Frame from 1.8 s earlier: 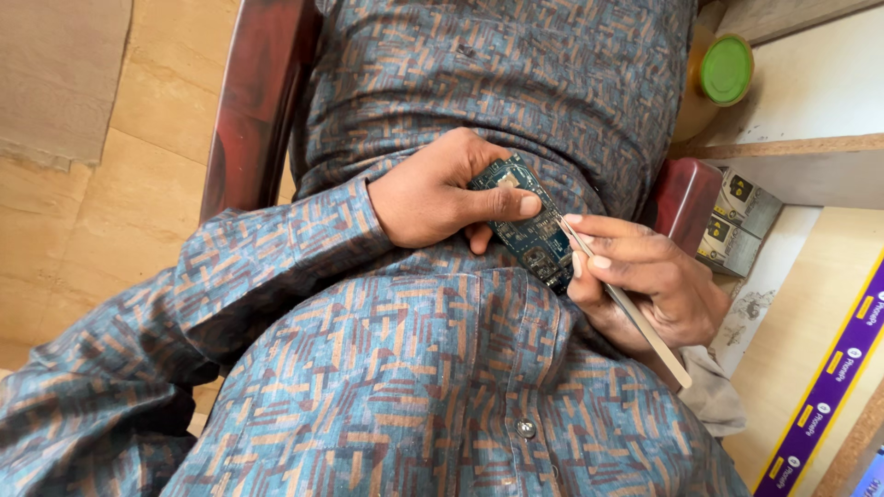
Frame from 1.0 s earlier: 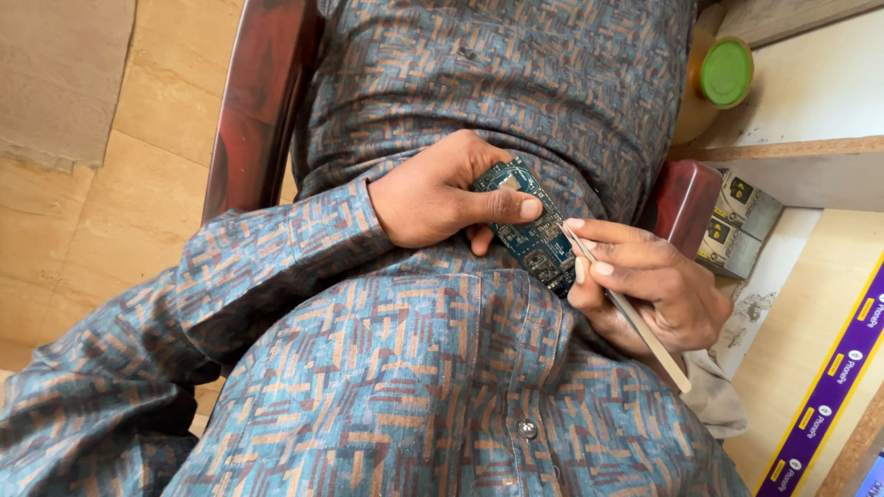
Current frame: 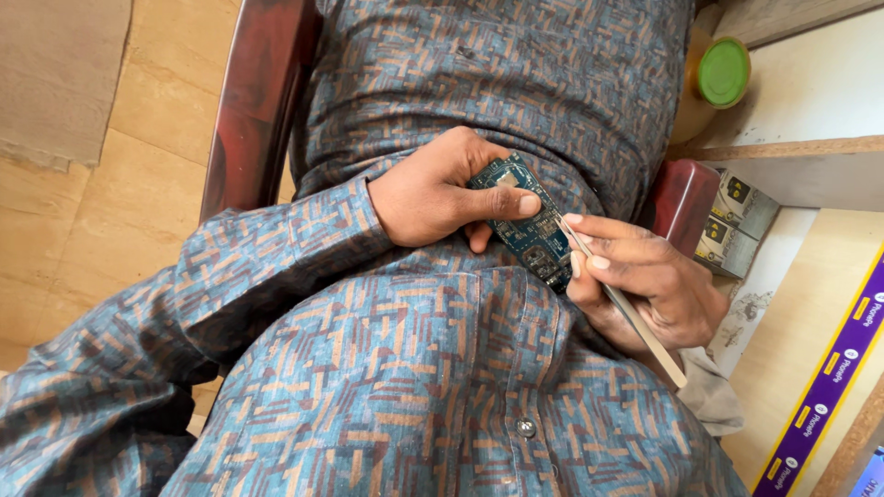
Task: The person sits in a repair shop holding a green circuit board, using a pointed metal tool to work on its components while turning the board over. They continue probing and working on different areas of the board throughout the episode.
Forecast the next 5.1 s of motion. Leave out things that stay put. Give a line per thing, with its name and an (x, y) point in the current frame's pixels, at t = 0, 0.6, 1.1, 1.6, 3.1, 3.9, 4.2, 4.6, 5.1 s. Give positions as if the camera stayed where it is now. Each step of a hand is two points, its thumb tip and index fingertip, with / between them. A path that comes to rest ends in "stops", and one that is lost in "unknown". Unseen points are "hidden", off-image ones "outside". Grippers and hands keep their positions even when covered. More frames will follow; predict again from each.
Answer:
blue-green circuit board: (532, 222) (532, 223) (534, 226) (535, 226) (549, 217) (552, 206) (547, 197) stops
metal tweezers: (620, 301) (625, 303) (626, 305) (624, 302) (610, 188) (594, 202) (607, 175) (600, 201) (618, 239)
left hand: (537, 205)/(522, 222) (538, 207)/(522, 223) (538, 209)/(520, 223) (540, 210)/(514, 224) (534, 197)/(542, 201) (536, 187)/(537, 192) stops
right hand: (575, 274)/(602, 255) (570, 273)/(601, 254) (571, 270)/(600, 256) (569, 274)/(599, 259) (592, 205)/(611, 186) (596, 224)/(606, 192) (596, 206)/(610, 185) (610, 234)/(611, 211) (598, 293)/(598, 267)

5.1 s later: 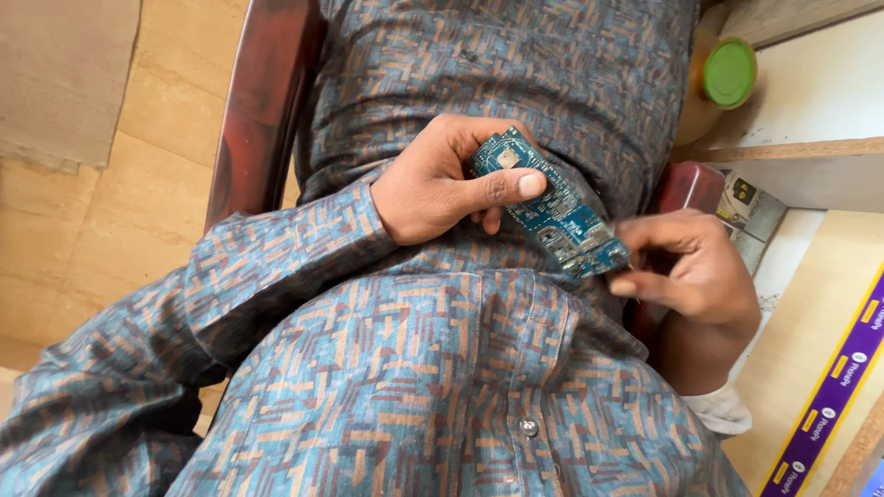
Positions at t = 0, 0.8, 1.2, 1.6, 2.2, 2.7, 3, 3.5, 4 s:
metal tweezers: (622, 242) (720, 273) (694, 286) (702, 281) (771, 232) (761, 235) (707, 276) (662, 287) (652, 289)
left hand: (539, 186)/(533, 194) (547, 185)/(534, 201) (548, 189)/(532, 205) (551, 190)/(536, 203) (549, 191)/(552, 201) stops
right hand: (601, 295)/(601, 269) (647, 251)/(700, 235) (617, 253)/(675, 242) (625, 253)/(684, 234) (689, 224)/(758, 201) (689, 221)/(757, 194) (645, 240)/(700, 231) (599, 242)/(635, 233) (596, 241)/(620, 234)

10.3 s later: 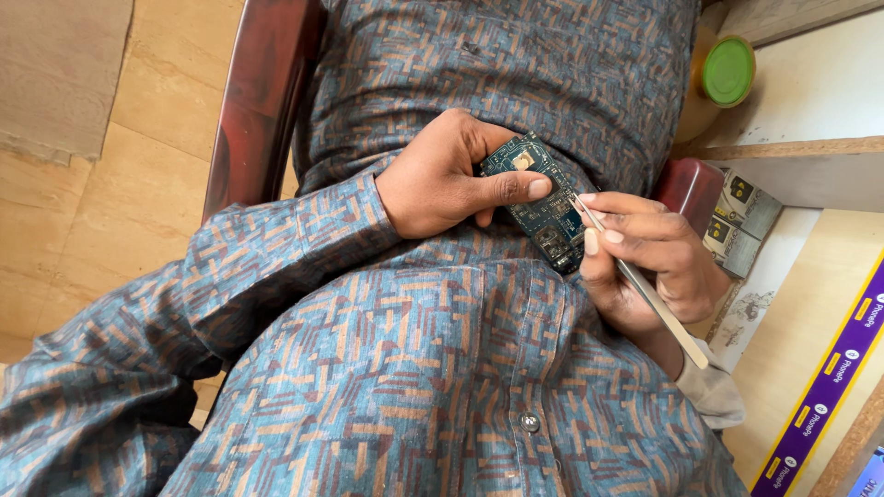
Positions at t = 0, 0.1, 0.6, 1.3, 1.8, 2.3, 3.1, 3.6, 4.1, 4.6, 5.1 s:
blue-green circuit board: (543, 203) (542, 203) (543, 205) (538, 201) (556, 180) (579, 149) (588, 104) (591, 103) (588, 91) (583, 64) outside
metal tweezers: (638, 280) (637, 280) (635, 281) (631, 274) (654, 246) (649, 164) hidden hidden hidden hidden outside
left hand: (546, 190)/(541, 200) (546, 190)/(543, 200) (545, 192)/(542, 198) (542, 185)/(539, 195) (552, 163)/(545, 171) (572, 128)/(565, 134) (584, 86)/(578, 94) (586, 87)/(582, 94) (585, 70)/(580, 80) (577, 45)/(573, 53) outside
right hand: (585, 235)/(612, 228) (584, 239)/(609, 229) (582, 240)/(605, 229) (582, 227)/(604, 225) (613, 207)/(633, 196) (598, 128)/(610, 119) (610, 96)/(619, 88) (615, 92)/(622, 85) (621, 73)/(627, 67) (648, 10)/(652, 6) outside

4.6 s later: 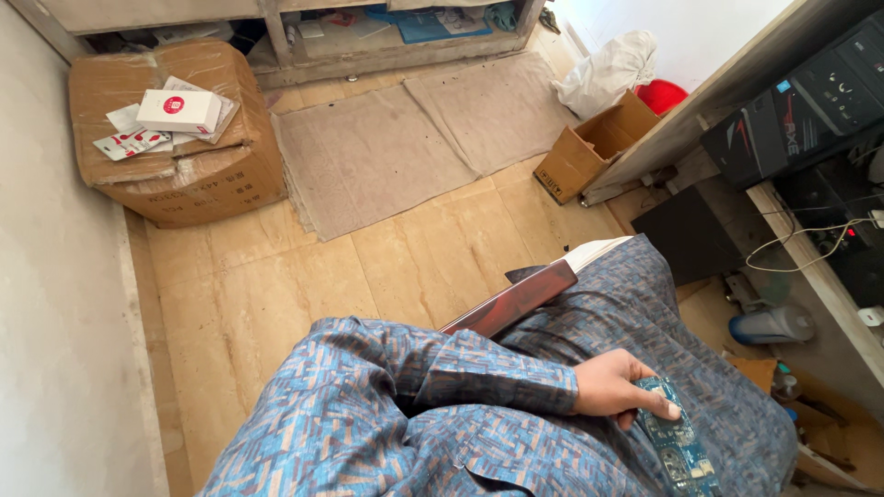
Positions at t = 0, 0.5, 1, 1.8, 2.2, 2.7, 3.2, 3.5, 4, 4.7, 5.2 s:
blue-green circuit board: (673, 432) (784, 260) (614, 178) (528, 195) (505, 189) (520, 191) (580, 222) (598, 235) (646, 228) (828, 290) (793, 292)
metal tweezers: hidden (804, 340) (769, 169) (651, 152) (612, 166) (624, 185) (683, 226) (712, 245) (744, 345) outside outside
left hand: (675, 415)/(667, 420) (782, 241)/(772, 255) (590, 171)/(595, 184) (519, 177)/(523, 188) (494, 170)/(489, 170) (503, 173)/(511, 168) (544, 205)/(582, 201) (564, 215)/(609, 212) (628, 182)/(663, 203) (798, 193)/(874, 290) (751, 191)/(864, 270)
right hand: (733, 436)/(737, 436) (779, 333)/(778, 332) (754, 162)/(748, 164) (605, 166)/(608, 151) (572, 183)/(572, 168) (583, 198)/(583, 187) (634, 229)/(635, 218) (673, 242)/(677, 230) (718, 335)/(719, 334) outside/(859, 472) (868, 426)/outside

